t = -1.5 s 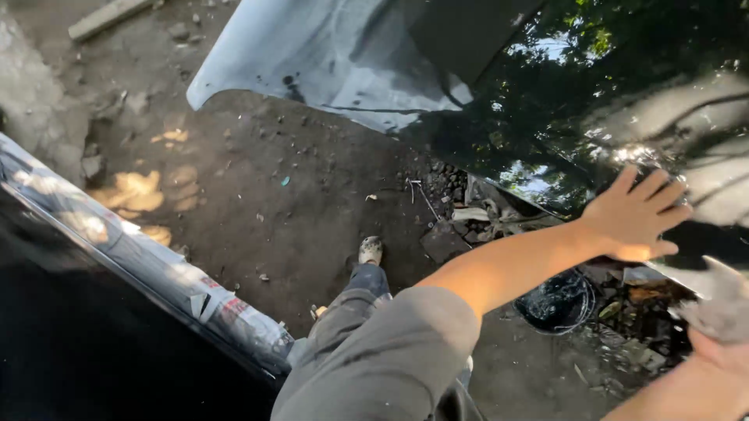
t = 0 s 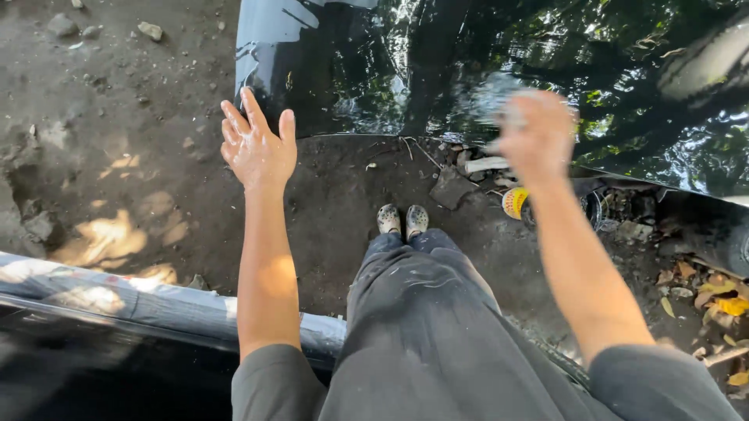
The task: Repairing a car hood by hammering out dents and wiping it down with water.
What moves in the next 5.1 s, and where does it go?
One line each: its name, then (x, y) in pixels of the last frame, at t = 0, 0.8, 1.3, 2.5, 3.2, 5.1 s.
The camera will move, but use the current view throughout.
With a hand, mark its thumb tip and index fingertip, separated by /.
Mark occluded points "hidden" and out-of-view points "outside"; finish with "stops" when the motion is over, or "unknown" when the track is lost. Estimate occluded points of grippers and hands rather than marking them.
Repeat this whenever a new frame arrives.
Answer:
grey-white wiping rag: (503, 111) (239, 115) outside hidden (262, 21) hidden
left hand: (287, 115)/(242, 90) (248, 120)/(239, 106) (255, 122)/(240, 107) (219, 127)/(196, 120) (242, 119)/(227, 115) (452, 110)/(418, 40)
right hand: (513, 114)/(515, 112) (250, 102)/(238, 86) outside (270, 34)/(273, 27) (269, 33)/(271, 25) unknown

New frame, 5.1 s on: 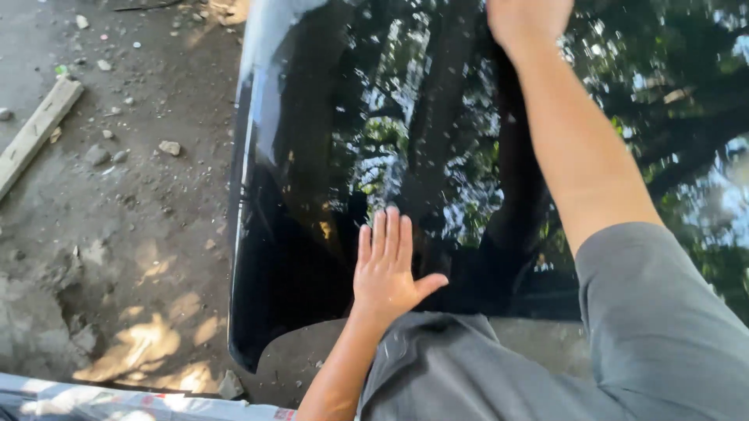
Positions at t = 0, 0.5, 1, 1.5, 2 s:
grey-white wiping rag: hidden outside outside (711, 379) (674, 375)
left hand: (445, 283)/(400, 220) (441, 278)/(401, 222) (381, 248)/(378, 220) (514, 321)/(514, 261) (721, 331)/outside

